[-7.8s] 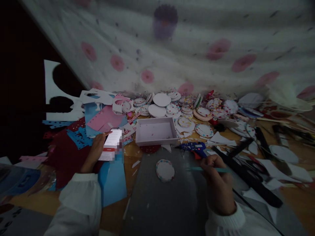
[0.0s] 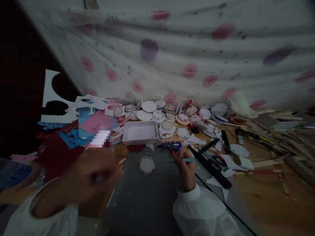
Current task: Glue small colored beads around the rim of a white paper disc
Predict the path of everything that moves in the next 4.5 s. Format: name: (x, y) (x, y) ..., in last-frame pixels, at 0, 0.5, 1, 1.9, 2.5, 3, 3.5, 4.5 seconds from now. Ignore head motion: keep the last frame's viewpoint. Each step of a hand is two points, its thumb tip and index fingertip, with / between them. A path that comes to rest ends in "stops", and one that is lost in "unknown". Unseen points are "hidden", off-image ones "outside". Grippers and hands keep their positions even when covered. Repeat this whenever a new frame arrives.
teal tweezers: (179, 160) (181, 162) (178, 163) (183, 138) (191, 160) hidden hidden (156, 171)
right hand: (175, 156)/(180, 159) (175, 157)/(180, 159) (172, 158)/(176, 160) (175, 137)/(178, 137) (187, 159)/(189, 160) unknown

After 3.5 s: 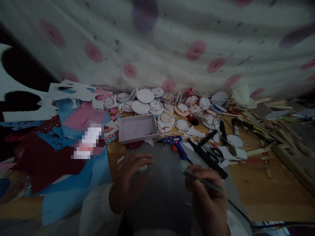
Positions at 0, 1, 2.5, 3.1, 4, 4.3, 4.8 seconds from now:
teal tweezers: hidden (163, 182) (186, 199) (180, 200) (174, 210) (231, 181) (217, 174)
left hand: (148, 172)/(153, 164) (143, 169)/(149, 170) (151, 174)/(148, 179) (147, 195)/(140, 193) (143, 212)/(135, 208) (102, 174)/(98, 182) (109, 155)/(103, 168)

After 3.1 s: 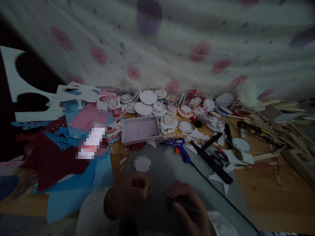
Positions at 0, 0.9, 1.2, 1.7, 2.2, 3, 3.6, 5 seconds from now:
teal tweezers: (182, 204) (176, 215) (237, 187) (221, 179) (224, 180) (208, 160) (195, 146) (172, 156)
left hand: (149, 198)/(141, 195) (144, 215)/(137, 210) (104, 175)/(101, 182) (112, 156)/(106, 168) (102, 139)/(87, 131) (103, 138)/(88, 131) (129, 138)/(123, 126) (126, 152)/(131, 146)
right hand: (173, 203)/(169, 199) outside/(174, 222) (243, 196)/(239, 190) (225, 183)/(222, 178) (227, 183)/(223, 178) unknown

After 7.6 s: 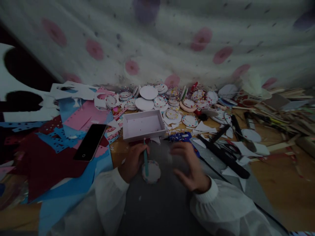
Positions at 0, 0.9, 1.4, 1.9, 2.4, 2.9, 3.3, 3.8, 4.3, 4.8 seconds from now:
teal tweezers: (146, 159) (142, 165) stops
blue hot glue gun: (180, 137) (183, 127) (177, 137) (177, 138) (177, 137) (176, 138) (176, 138) (176, 138) (177, 138) (178, 135)
left hand: (147, 146)/(148, 155) (150, 151)/(145, 162) (152, 152)/(147, 163) stops
right hand: (170, 167)/(169, 154) (181, 139)/(190, 131) (178, 145)/(185, 139) (179, 146)/(184, 140) (179, 147)/(183, 140) (179, 147)/(183, 141) (179, 146)/(183, 140) (179, 147)/(183, 141) (180, 146)/(184, 141) (180, 143)/(185, 136)

